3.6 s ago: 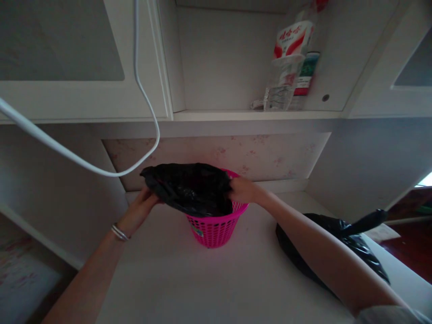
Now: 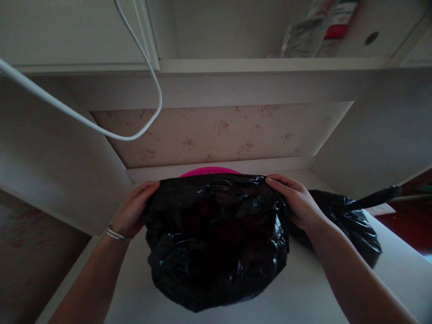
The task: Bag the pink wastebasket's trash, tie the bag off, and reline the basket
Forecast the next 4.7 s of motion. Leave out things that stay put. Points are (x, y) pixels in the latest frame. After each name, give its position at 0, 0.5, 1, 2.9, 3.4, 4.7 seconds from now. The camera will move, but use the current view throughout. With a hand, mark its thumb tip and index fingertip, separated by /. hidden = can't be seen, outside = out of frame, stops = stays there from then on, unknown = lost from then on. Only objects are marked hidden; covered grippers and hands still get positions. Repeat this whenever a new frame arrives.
open black bin liner: (217, 238) (217, 238) (219, 235) (227, 247) (217, 249) (239, 263)
right hand: (265, 179)/(263, 180) (246, 190)/(244, 188) (251, 173)/(250, 177) (236, 182)/(232, 178) (235, 190)/(232, 174) (246, 193)/(236, 179)

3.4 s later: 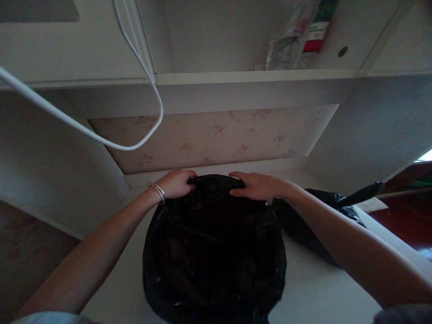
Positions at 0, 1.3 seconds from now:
open black bin liner: (215, 250) (236, 262)
left hand: (195, 186)/(198, 183) (198, 199)/(206, 191)
right hand: (230, 192)/(227, 176) (241, 194)/(231, 181)

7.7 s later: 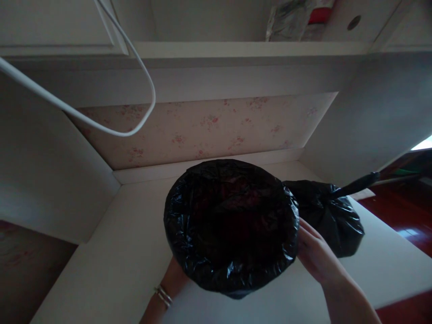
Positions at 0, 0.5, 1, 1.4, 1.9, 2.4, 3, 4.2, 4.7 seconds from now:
open black bin liner: (232, 227) (238, 229) (239, 227) (239, 235) (247, 242) (234, 233) (230, 228) (221, 200) (216, 195)
right hand: (289, 223)/(282, 214) (319, 213)/(303, 189) (325, 237)/(314, 210) (321, 259)/(315, 226) (344, 285)/(340, 259) (327, 225)/(307, 198) (277, 188)/(269, 188) (269, 146)/(272, 138) unknown

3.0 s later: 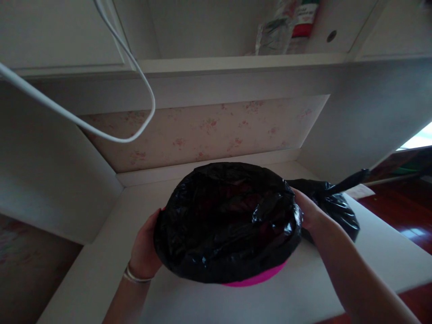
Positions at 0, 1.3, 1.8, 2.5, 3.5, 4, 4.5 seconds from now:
open black bin liner: (228, 223) (220, 198) (215, 194) (211, 183) (235, 187) (265, 162) (283, 146)
right hand: (271, 185)/(264, 185) (263, 147)/(265, 139) unknown

